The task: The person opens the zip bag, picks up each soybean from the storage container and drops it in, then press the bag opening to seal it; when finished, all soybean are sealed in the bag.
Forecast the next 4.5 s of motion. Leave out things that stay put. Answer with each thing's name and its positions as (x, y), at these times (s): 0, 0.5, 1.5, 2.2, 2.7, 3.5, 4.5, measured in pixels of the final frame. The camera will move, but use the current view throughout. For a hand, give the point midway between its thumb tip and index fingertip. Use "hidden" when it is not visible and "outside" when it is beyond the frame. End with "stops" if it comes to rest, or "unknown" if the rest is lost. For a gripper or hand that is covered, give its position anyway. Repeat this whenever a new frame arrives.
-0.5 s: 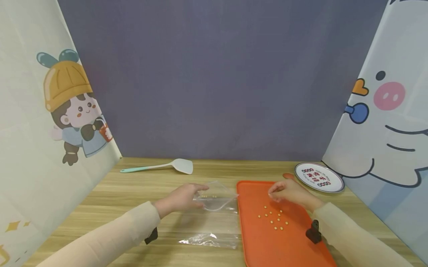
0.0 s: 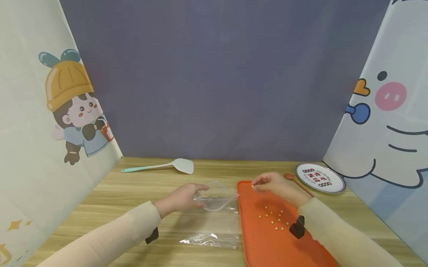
small yellow soybean: (253, 187) (231, 185) hidden hidden hidden hidden hidden
small yellow soybean: (266, 207) (266, 207) (266, 207) (266, 207) (266, 207) (259, 193) (222, 183)
right hand: (255, 188) (232, 187) (247, 186) (269, 207) (268, 209) (260, 194) (224, 185)

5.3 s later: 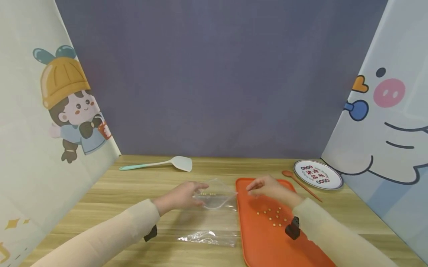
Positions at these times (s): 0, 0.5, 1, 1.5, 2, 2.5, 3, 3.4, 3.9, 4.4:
small yellow soybean: (258, 213) (258, 213) (258, 213) (255, 209) (251, 195) (231, 185) (224, 181) hidden hidden hidden
right hand: (250, 193) (258, 212) (258, 215) (257, 211) (252, 196) (233, 185) (227, 183) (244, 185) (266, 195) (272, 211)

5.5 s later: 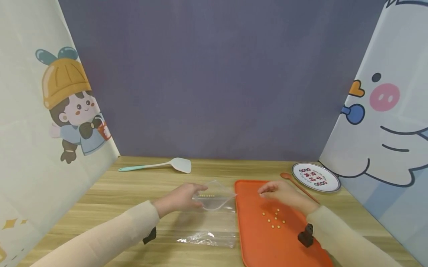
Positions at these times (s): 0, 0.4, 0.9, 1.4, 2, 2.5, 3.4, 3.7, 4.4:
small yellow soybean: (260, 195) (245, 187) (224, 186) hidden hidden hidden hidden hidden hidden
small yellow soybean: (278, 210) (278, 210) (278, 210) (278, 210) (278, 210) (278, 210) (280, 207) (274, 202) (242, 188)
right hand: (262, 195) (246, 189) (225, 187) (234, 186) (265, 195) (282, 211) (282, 209) (275, 203) (244, 189)

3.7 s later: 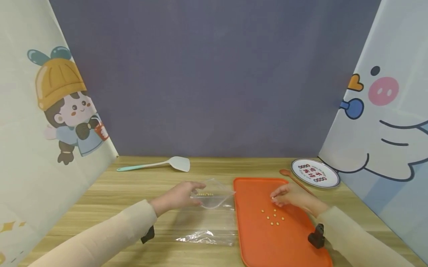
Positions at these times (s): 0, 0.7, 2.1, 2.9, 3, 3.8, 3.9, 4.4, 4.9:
small yellow soybean: (272, 200) (240, 186) hidden hidden hidden hidden hidden hidden hidden
small yellow soybean: (263, 211) (263, 211) (263, 211) (263, 211) (263, 211) (259, 195) (256, 192) (236, 184) (223, 186)
right hand: (274, 201) (242, 187) (257, 191) (264, 213) (264, 213) (260, 195) (258, 192) (237, 185) (225, 187)

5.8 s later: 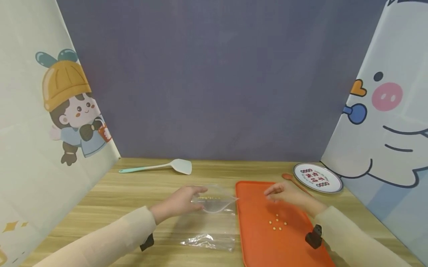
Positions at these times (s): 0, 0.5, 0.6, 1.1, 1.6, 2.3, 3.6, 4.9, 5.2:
small yellow soybean: (277, 215) (277, 215) (277, 215) (277, 217) (269, 201) (228, 186) hidden hidden hidden
right hand: (268, 197) (283, 216) (281, 217) (279, 219) (271, 202) (230, 187) (263, 192) (287, 226) (286, 220)

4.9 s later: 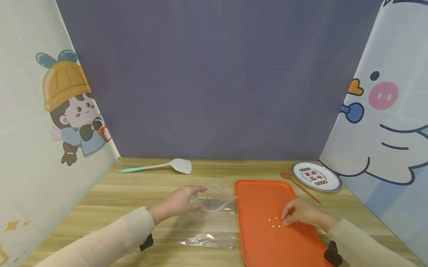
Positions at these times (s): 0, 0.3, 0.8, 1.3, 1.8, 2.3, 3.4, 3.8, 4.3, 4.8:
small yellow soybean: (284, 222) (282, 216) (268, 195) (238, 186) (222, 186) hidden hidden hidden hidden hidden
small yellow soybean: (276, 218) (276, 218) (276, 218) (276, 218) (276, 218) (276, 218) (276, 218) (276, 218) (275, 216) (271, 202)
right hand: (286, 224) (285, 218) (269, 197) (240, 187) (224, 187) (231, 185) (276, 209) (279, 219) (277, 218) (274, 205)

